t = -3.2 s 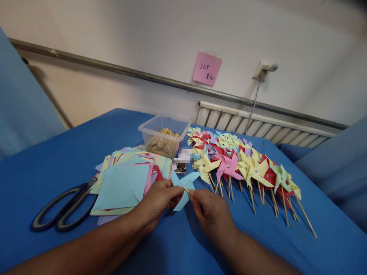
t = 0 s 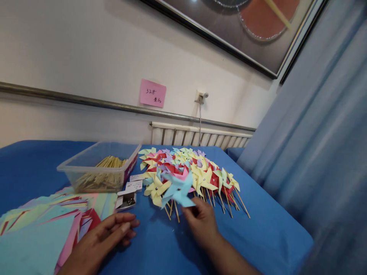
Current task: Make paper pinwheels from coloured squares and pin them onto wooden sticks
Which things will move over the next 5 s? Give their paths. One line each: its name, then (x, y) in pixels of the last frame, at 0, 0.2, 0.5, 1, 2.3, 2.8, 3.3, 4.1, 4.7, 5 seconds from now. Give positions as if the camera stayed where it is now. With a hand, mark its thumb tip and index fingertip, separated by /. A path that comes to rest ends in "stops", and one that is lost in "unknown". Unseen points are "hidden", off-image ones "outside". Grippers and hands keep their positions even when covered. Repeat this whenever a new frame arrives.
light blue pinwheel on wooden stick: (179, 188) (193, 185) (209, 182) (209, 191) stops
light blue slit paper square: (32, 251) (32, 251) (32, 251) (32, 251) (32, 251) (13, 234) outside (130, 221) (122, 226) (114, 230)
left hand: (134, 221)/(134, 219) (140, 224)/(137, 226) (140, 226)/(138, 229) (144, 238)/(142, 239) (71, 243)/(50, 254) (48, 244)/(40, 260) (37, 228)/(21, 250) (116, 247)/(129, 231) (123, 231)/(135, 223) (116, 223)/(127, 217)

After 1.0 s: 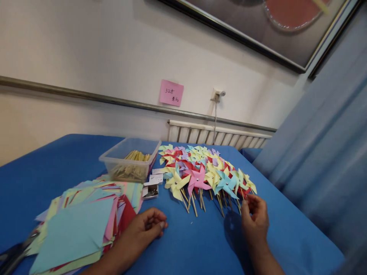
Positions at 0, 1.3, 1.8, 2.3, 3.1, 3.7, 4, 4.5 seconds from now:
light blue slit paper square: (76, 231) (76, 231) (85, 203) (83, 229) (166, 204) (158, 208) (153, 210) (147, 211)
left hand: (168, 222)/(166, 223) (113, 217)/(98, 223) (98, 215)/(93, 227) (92, 201)/(82, 217) (148, 225)/(158, 214) (153, 213)/(161, 208) (146, 206)/(154, 203) (148, 209)/(153, 208)

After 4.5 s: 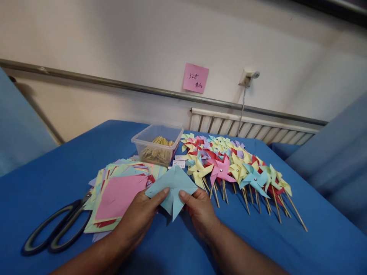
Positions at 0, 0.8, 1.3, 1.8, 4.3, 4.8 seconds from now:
left hand: (172, 188)/(176, 188) (166, 183)/(174, 189) (165, 183)/(174, 188) (166, 185)/(173, 190) (173, 195)/(175, 200) (175, 196)/(172, 205)
right hand: (181, 192)/(178, 192) (178, 195)/(178, 199) (178, 193)/(180, 200) stops

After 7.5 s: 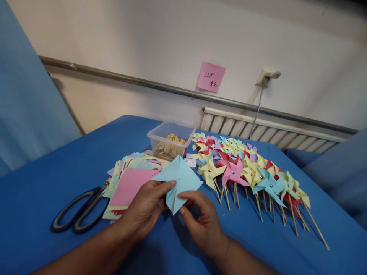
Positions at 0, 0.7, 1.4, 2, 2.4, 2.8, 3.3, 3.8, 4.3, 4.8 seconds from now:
light blue slit paper square: (178, 181) (184, 186) (186, 188) (185, 187) (188, 201) (194, 190) (205, 182) (198, 185) (191, 178) (184, 177)
left hand: (180, 182)/(182, 186) (189, 193)/(188, 194) (191, 195)/(185, 202) (189, 194)/(186, 194) (189, 205)/(186, 194) (193, 194)/(190, 187) (202, 183)/(203, 179) (200, 187)/(202, 187) (191, 178)/(192, 179) (184, 174)/(187, 171)
right hand: (184, 209)/(181, 196) (188, 193)/(191, 201) (189, 194)/(192, 202) (191, 194)/(193, 194) (194, 195)/(196, 181) (195, 188)/(200, 181) (207, 179)/(208, 172) (200, 182)/(204, 175) (204, 181)/(201, 178) (197, 192)/(205, 169)

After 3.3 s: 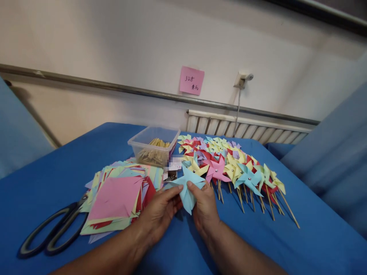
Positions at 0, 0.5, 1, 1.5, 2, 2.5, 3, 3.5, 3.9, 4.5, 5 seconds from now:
light blue slit paper square: (188, 185) (180, 189) (173, 183) (166, 183) (167, 183) (167, 184) (172, 188) (174, 188) (173, 189) (175, 206) (181, 189)
left hand: (184, 187)/(185, 182) (182, 191)/(184, 190) (172, 184)/(174, 184) (164, 181)/(169, 177) (166, 183)/(167, 180) (165, 182)/(168, 180) (172, 188)/(173, 188) (176, 192)/(178, 187) (176, 192)/(178, 189) (178, 208)/(182, 205) (178, 192)/(180, 189)
right hand: (188, 182)/(191, 175) (182, 186)/(187, 179) (185, 185)/(184, 182) (179, 196)/(186, 173) (170, 207)/(165, 207) (176, 205)/(169, 193) (176, 195)/(179, 200) (178, 193)/(183, 198) (176, 193)/(182, 201) (175, 204)/(178, 188) (184, 186)/(190, 181)

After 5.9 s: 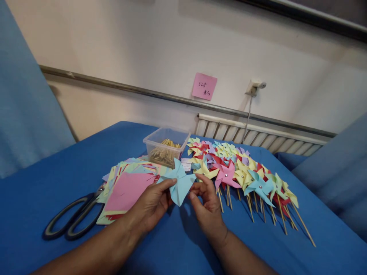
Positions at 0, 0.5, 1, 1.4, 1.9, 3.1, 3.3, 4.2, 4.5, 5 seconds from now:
light blue slit paper square: (179, 182) (184, 185) (185, 188) stops
left hand: (179, 179)/(182, 177) (185, 186)/(185, 186) (188, 191)/(187, 191) (186, 189)/(185, 191) (188, 191)/(188, 193) (188, 192)/(187, 192) (188, 191)/(188, 192) (188, 192)/(188, 193) (188, 191)/(189, 191) (187, 190)/(188, 188)
right hand: (193, 191)/(200, 174) (186, 193)/(188, 198) (186, 193)/(191, 199) (187, 193)/(189, 197) (186, 195)/(190, 201) (186, 197)/(191, 204) (185, 197)/(190, 203) (186, 197)/(190, 204) (185, 197)/(189, 202) (188, 194)/(190, 199)

